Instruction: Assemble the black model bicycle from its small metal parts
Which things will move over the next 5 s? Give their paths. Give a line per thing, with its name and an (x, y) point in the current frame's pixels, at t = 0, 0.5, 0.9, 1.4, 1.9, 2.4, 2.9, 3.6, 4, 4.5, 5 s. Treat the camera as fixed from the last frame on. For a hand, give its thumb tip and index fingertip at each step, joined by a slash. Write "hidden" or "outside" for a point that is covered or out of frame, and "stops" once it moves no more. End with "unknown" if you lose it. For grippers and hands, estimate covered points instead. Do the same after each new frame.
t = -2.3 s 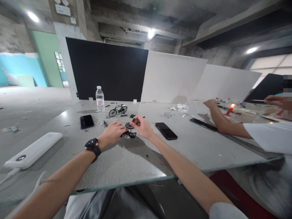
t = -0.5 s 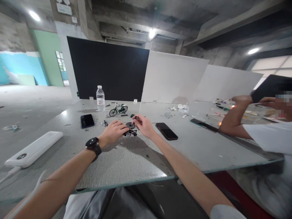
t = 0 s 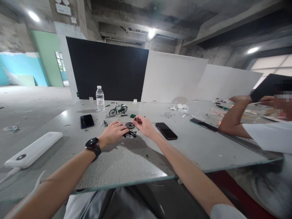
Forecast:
black model bicycle: (130, 131) (129, 131) (129, 130) (129, 130) (129, 129) (126, 123) (127, 125) (127, 125) (127, 126) (127, 128) (127, 128)
left hand: (122, 134)/(128, 131) (122, 133)/(128, 131) (123, 132)/(129, 130) (123, 134)/(128, 132) (124, 131)/(128, 129) (124, 125)/(123, 124) (125, 127)/(125, 125) (125, 127)/(125, 127) (125, 128)/(124, 127) (126, 130)/(125, 130) (125, 132)/(126, 131)
right hand: (131, 120)/(134, 122) (131, 121)/(136, 124) (134, 118)/(131, 117) (131, 120)/(133, 122) (134, 117)/(136, 121) (130, 127)/(129, 121) (128, 127)/(128, 126) (129, 128)/(128, 128) (128, 129)/(128, 128) (127, 131)/(130, 132) (128, 132)/(129, 132)

